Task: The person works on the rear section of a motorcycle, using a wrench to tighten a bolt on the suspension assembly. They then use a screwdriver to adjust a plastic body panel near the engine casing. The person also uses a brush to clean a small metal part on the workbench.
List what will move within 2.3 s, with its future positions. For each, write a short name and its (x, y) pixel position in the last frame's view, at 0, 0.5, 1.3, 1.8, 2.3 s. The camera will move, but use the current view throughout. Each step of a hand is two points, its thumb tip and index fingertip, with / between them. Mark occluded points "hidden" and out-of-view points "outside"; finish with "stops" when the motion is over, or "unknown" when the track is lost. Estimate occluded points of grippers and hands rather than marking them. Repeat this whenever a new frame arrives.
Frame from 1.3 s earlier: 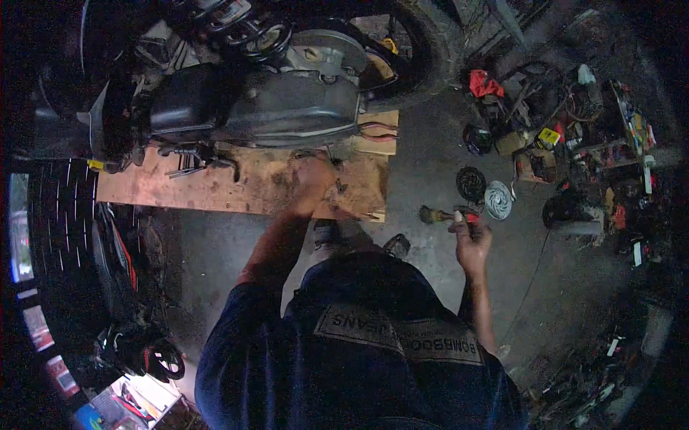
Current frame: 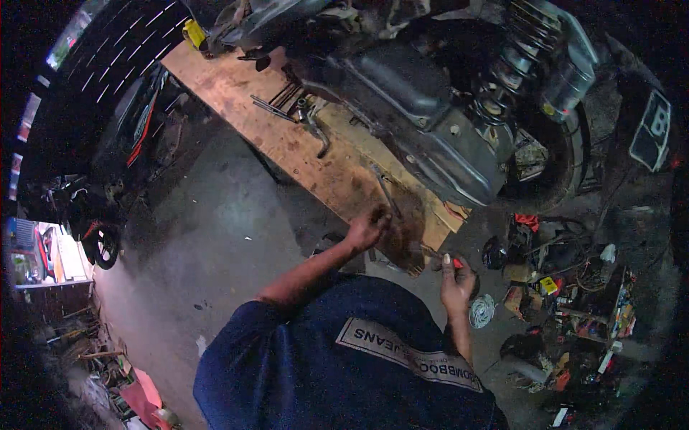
brush with red handle: (445, 262) (386, 229) (367, 239) (375, 275) (358, 246)
small dark metal part: (379, 215) (360, 219) (341, 217) (352, 263) (340, 243)
left hand: (387, 223)/(383, 212) (363, 228)/(369, 218) (350, 228)/(349, 221) (349, 269)/(351, 246) (340, 249)/(344, 240)
right hand: (446, 260)/(445, 258) (394, 231)/(394, 225) (375, 247)/(380, 237) (377, 280)/(383, 272) (383, 251)/(390, 235)

